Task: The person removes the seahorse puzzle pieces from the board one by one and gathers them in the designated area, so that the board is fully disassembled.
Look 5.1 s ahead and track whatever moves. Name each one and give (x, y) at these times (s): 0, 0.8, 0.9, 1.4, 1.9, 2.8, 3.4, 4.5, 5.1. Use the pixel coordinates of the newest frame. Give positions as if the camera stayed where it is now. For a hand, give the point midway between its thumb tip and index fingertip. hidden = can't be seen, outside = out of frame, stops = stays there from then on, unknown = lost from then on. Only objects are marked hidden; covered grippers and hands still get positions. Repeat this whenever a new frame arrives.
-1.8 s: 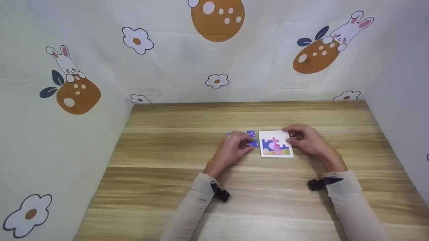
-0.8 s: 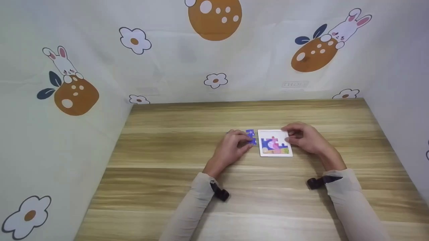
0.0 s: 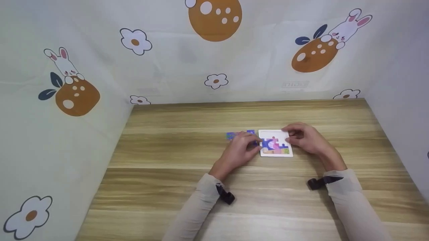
pink seahorse body puzzle piece: (274, 144) (274, 144) (274, 144) (274, 144) (274, 143) (274, 142) (273, 142) (243, 136) (242, 142)
left hand: (259, 147) (272, 147) (272, 147) (272, 146) (272, 144) (272, 143) (270, 142) (239, 135) (238, 142)

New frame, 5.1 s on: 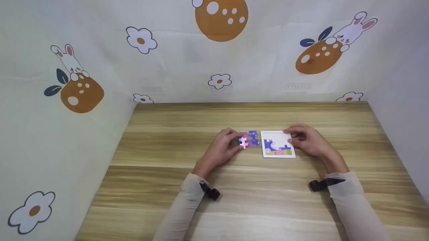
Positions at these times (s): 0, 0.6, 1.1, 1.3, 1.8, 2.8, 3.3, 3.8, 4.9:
left hand: (240, 142) (241, 144) (240, 142) (241, 142) (255, 142) (267, 147) stops

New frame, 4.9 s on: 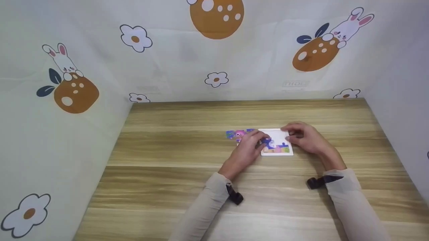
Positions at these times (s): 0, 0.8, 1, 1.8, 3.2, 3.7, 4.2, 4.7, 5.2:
blue and white puzzle piece: (267, 141) (267, 142) (266, 142) (253, 139) (232, 143) stops
left hand: (266, 143) (266, 144) (267, 144) (251, 140) (229, 145) (228, 145) (227, 145) (238, 147) (260, 151)

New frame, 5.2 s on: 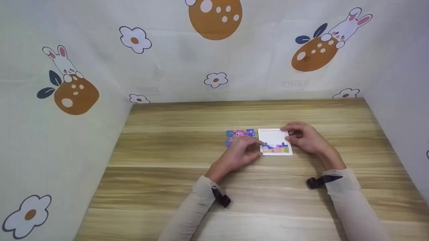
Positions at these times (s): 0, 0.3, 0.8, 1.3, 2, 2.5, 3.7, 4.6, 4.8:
left hand: (260, 151) (271, 152) (280, 152) (279, 152) (281, 148) stops

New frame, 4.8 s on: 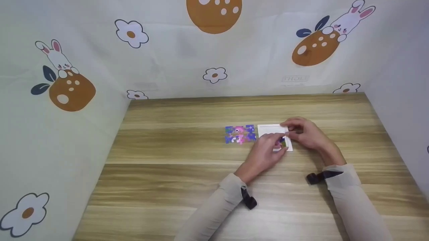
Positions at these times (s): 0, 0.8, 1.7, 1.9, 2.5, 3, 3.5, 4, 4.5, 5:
green and blue corner puzzle piece: (282, 142) (281, 142) (267, 141) (258, 141) (251, 147) stops
left hand: (284, 144) (281, 145) (267, 143) (258, 143) (251, 148) (250, 147) (251, 146) (256, 146) (269, 146) (273, 146)

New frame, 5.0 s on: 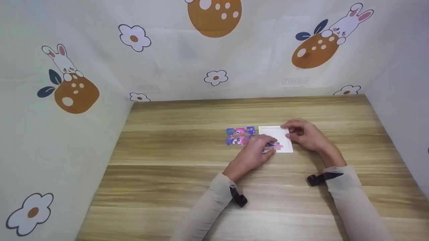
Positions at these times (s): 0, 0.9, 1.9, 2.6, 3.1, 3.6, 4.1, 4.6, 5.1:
pink seahorse tail puzzle piece: (278, 147) (277, 146) (278, 147) (262, 137) (245, 140) (245, 146) (244, 150) (244, 150) hidden
left hand: (273, 148) (275, 147) (275, 148) (258, 140) (242, 142) (243, 149) (240, 152) (239, 153) (249, 153)

